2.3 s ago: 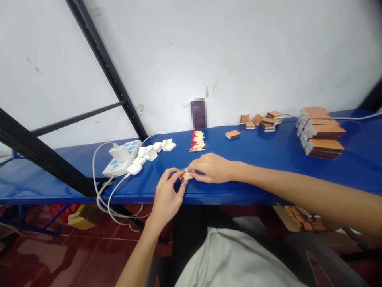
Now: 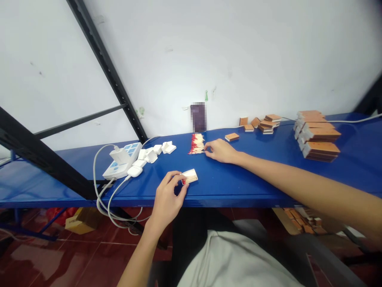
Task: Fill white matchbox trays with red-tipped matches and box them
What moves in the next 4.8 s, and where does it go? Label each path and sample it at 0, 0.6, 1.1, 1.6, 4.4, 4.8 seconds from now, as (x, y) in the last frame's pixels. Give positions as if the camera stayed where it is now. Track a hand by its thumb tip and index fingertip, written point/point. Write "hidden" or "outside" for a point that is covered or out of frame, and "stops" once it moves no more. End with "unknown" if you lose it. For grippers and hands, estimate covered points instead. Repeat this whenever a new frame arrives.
right hand: (206, 153)/(204, 152) (203, 156)/(203, 158) (201, 154)/(198, 154) (201, 155)/(198, 156) (201, 156)/(195, 155) (200, 156)/(194, 155)

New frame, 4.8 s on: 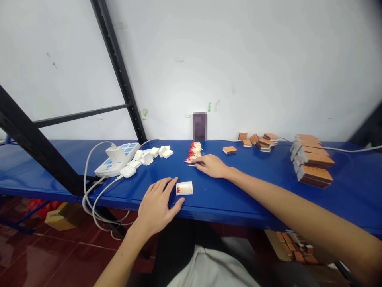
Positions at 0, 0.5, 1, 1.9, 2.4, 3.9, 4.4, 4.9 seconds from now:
right hand: (196, 165)/(190, 163) (193, 166)/(188, 162) (196, 165)/(192, 164) (197, 166)/(194, 167) (197, 167)/(195, 168) (199, 162)/(199, 165) (201, 163)/(204, 165) (196, 161)/(195, 162)

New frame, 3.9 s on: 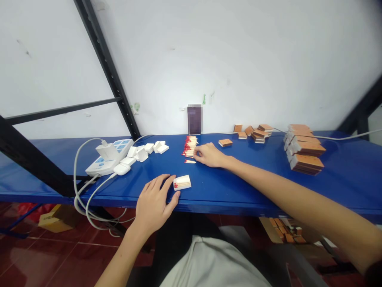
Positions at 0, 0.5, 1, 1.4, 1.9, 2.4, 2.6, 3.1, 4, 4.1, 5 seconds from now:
right hand: (195, 156)/(196, 159) (198, 156)/(201, 158) (192, 155)/(192, 156) (193, 160)/(188, 159) (194, 161)/(190, 160) (193, 161)/(191, 163) (194, 159)/(191, 160) (193, 164)/(187, 164) (194, 164)/(188, 165) (194, 164)/(188, 164) (195, 160)/(190, 159)

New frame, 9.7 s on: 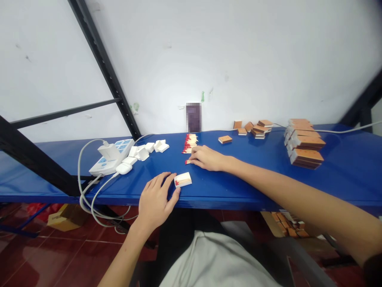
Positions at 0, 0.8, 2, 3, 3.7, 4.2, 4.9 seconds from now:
small bunch of red-tipped matches: (190, 162) (190, 163) (191, 162) (190, 163) (182, 179) (182, 179) hidden
right hand: (190, 162)/(188, 163) (190, 162)/(189, 164) (193, 164)/(191, 166) (194, 165)/(192, 165) (183, 178)/(181, 181) (182, 179)/(181, 179) (195, 166)/(196, 168)

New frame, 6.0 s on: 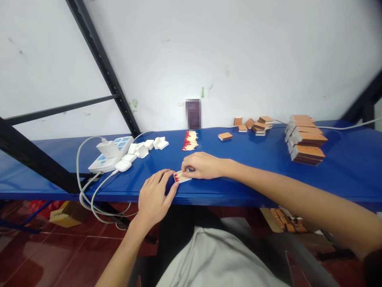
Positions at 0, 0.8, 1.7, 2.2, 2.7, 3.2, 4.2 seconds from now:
right hand: (185, 175)/(186, 175) (182, 177)/(185, 175) (181, 174)/(184, 174) (184, 172)/(186, 172) (179, 174)/(183, 173) (194, 153)/(190, 150) (193, 153)/(186, 150)

